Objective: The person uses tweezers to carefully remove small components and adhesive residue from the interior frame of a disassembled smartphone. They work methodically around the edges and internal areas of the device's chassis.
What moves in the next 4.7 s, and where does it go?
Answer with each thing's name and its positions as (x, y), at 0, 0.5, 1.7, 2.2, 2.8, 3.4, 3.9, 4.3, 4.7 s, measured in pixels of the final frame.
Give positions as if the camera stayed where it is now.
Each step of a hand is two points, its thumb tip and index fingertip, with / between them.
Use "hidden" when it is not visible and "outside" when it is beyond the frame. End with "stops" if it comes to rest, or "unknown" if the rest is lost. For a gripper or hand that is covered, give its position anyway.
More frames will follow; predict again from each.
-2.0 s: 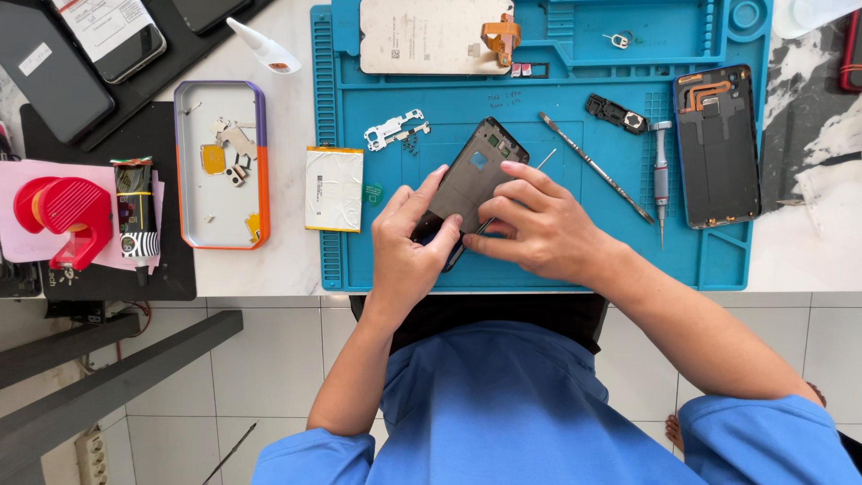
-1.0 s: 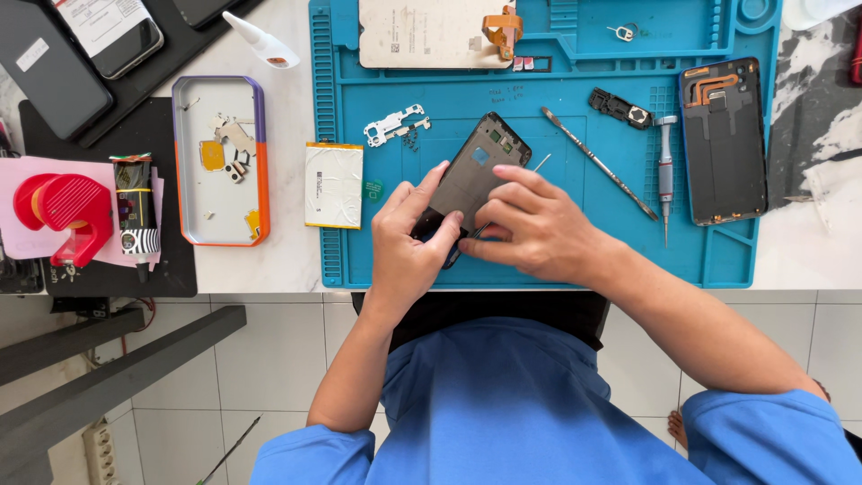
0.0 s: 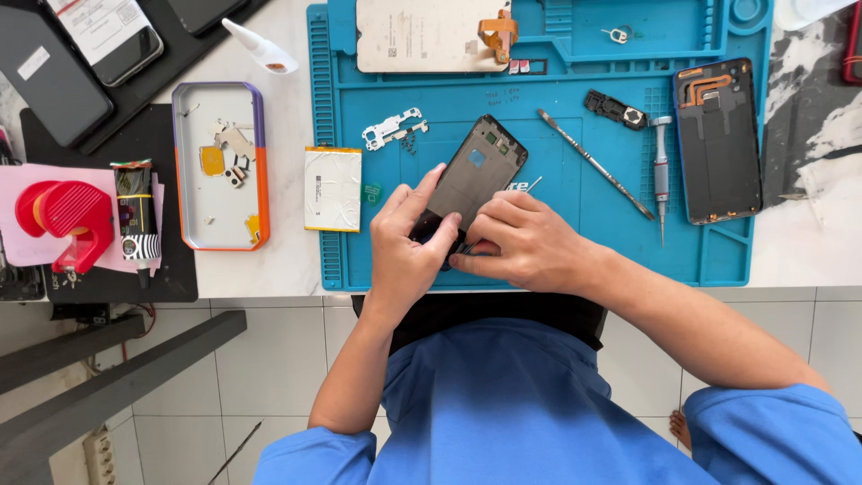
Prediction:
gray smartphone chassis frame: (469, 189) (430, 162) (438, 233) (447, 255) (452, 262) (440, 249) (435, 212) (438, 193) (437, 192)
metal tweezers: (504, 213) (582, 203) (554, 268) (546, 274) (538, 286) (533, 266) (552, 278) (546, 262) (541, 251)
left hand: (451, 214)/(441, 165) (449, 193)/(421, 184) (477, 231)/(461, 209) (479, 243)/(470, 218) (480, 245)/(468, 216) (479, 243)/(455, 217) (467, 230)/(458, 208) (463, 199)/(445, 183) (460, 196)/(434, 176)
right hand: (466, 246)/(459, 260) (524, 197)/(513, 191) (527, 246)/(514, 228) (519, 245)/(507, 237) (514, 250)/(504, 246) (507, 232)/(499, 231) (521, 246)/(513, 238) (516, 237)/(507, 228) (507, 226)/(497, 218)

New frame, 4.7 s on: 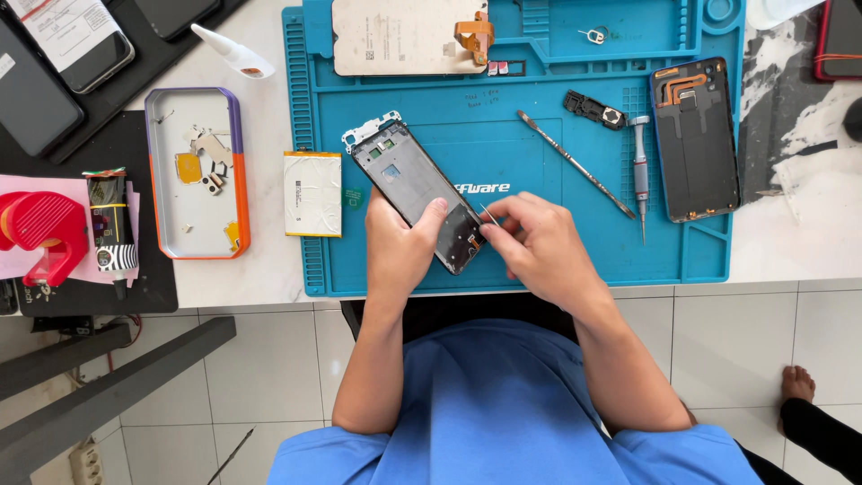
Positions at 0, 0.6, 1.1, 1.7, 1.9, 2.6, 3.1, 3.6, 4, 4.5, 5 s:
gray smartphone chassis frame: (419, 195) (419, 196) (454, 230) (448, 224) stops
metal tweezers: (524, 252) (508, 231) (532, 267) (523, 260) (520, 259) (513, 246) (520, 256) (518, 252) (518, 252) (520, 252) (508, 225)
left hand: (441, 200)/(416, 180) (440, 195)/(419, 178) (472, 233)/(452, 206) (467, 232)/(426, 193) (467, 234)/(422, 189) stops
right hand: (490, 228)/(479, 220) (470, 203)/(459, 198) (500, 237)/(492, 232) (490, 229)/(492, 226) (488, 224)/(491, 224) (480, 211)/(483, 213) (484, 222)/(485, 222) (485, 219)/(484, 218) (486, 217)/(484, 217) (487, 219)/(484, 219) (469, 186)/(469, 186)

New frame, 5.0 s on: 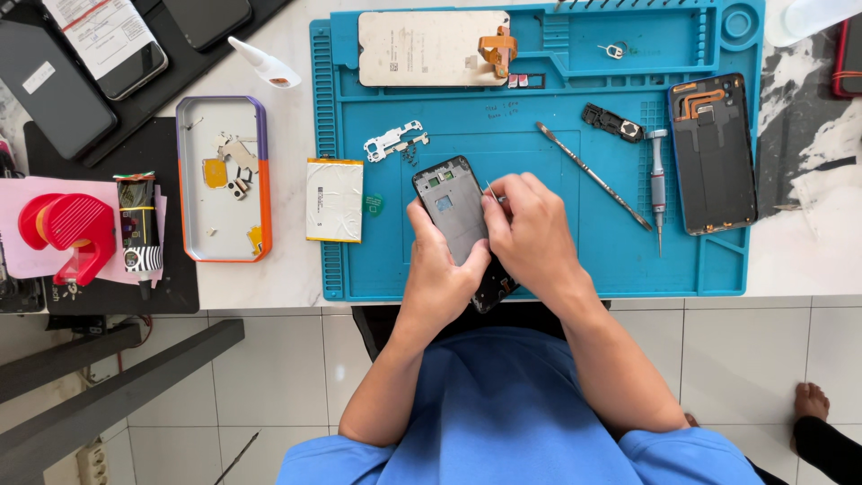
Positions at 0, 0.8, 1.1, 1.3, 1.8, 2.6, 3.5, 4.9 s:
gray smartphone chassis frame: (465, 232) (462, 232) (446, 219) (444, 219) (441, 241) stops
metal tweezers: (527, 236) (542, 258) (568, 237) (562, 228) (567, 233) (583, 242) (534, 258) (558, 226)
left hand: (485, 240)/(441, 193) (480, 236)/(436, 197) (474, 227)/(411, 199) (467, 231)/(414, 212) (434, 241)/(404, 256) (431, 258)/(355, 206) (429, 254)/(363, 206) (422, 252)/(365, 204)
right hand: (489, 197)/(488, 197) (500, 227)/(501, 226) (531, 234)/(527, 217) (524, 227)/(523, 211) (561, 221)/(569, 161) (530, 227)/(540, 217) (516, 232)/(510, 233) (519, 211)/(521, 207)

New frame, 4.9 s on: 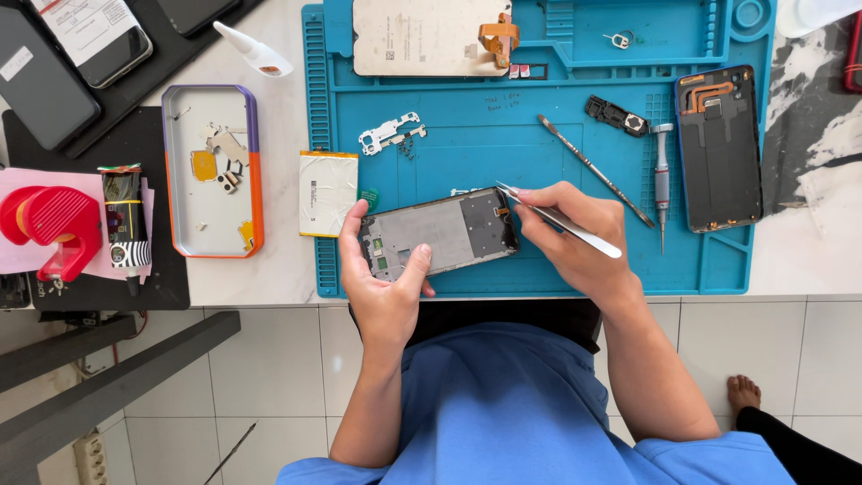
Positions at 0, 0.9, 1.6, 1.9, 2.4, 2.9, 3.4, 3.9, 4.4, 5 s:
metal tweezers: (560, 222) (564, 258) (580, 275) (576, 276) (576, 292) (554, 307) (547, 303) (554, 301) (560, 299) (560, 290)
left hand: (419, 248)/(361, 199) (427, 251)/(362, 207) (426, 251)/(361, 207) (429, 252)/(364, 210) (430, 252)/(366, 213) (436, 263)/(369, 231) stops
right hand: (520, 206)/(522, 202) (528, 229)/(530, 232) (538, 249)/(543, 251) (534, 249)/(539, 250) (536, 261)/(539, 267) (534, 267)/(532, 276) (529, 266)/(524, 274) (536, 263)/(530, 274) (535, 260)/(531, 271) (533, 251)/(531, 266)

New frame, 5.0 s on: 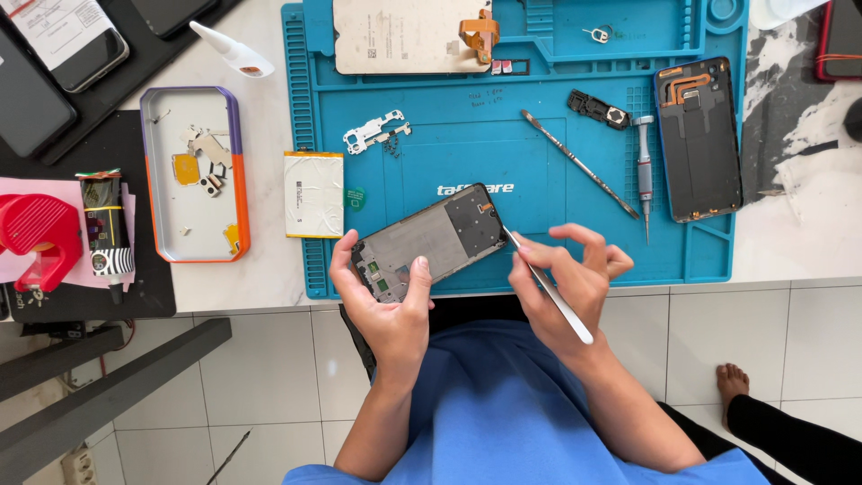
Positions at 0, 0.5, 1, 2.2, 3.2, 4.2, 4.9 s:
gray smartphone chassis frame: (428, 244) (437, 266) (450, 248) (488, 261) (475, 258) (470, 257) (480, 259)
metal tweezers: (547, 284) (560, 266) (602, 220) (559, 227) (564, 206) (554, 197) (564, 226)
left hand: (419, 261)/(354, 233) (408, 270)/(368, 271) (443, 276)/(427, 204) (478, 261)/(436, 195) (459, 252)/(432, 193) (454, 250)/(432, 185) (469, 256)/(436, 187)
right hand: (520, 247)/(518, 261) (521, 243)/(528, 243) (550, 203)/(562, 188) (526, 202)/(527, 198) (519, 191)/(522, 191) (508, 191)/(509, 187) (521, 199)/(526, 204)

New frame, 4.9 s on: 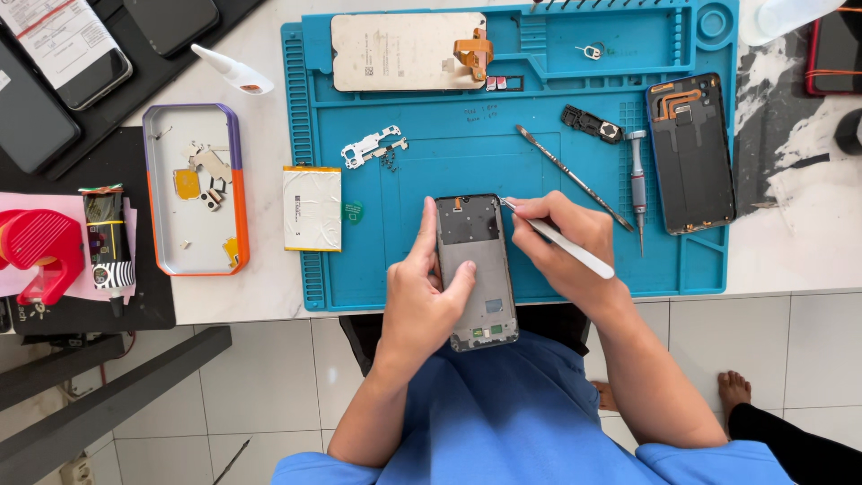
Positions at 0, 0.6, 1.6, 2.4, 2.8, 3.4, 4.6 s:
gray smartphone chassis frame: (475, 272) (479, 273) (459, 264) (477, 272) (489, 277) (495, 257) (491, 257)
metal tweezers: (558, 240) (545, 241) (559, 214) (559, 238) (560, 244) (558, 232) (566, 269)
left hand: (464, 269)/(433, 201) (470, 272)/(435, 204) (446, 257)/(435, 188) (464, 266)/(437, 197) (479, 272)/(443, 202) (488, 250)/(455, 179) (477, 248)/(449, 181)
right hand: (516, 213)/(521, 218) (509, 213)/(509, 219) (515, 205)/(516, 199) (521, 214)/(525, 219) (521, 216)/(528, 223) (517, 206)/(523, 212) (522, 238)/(531, 247)

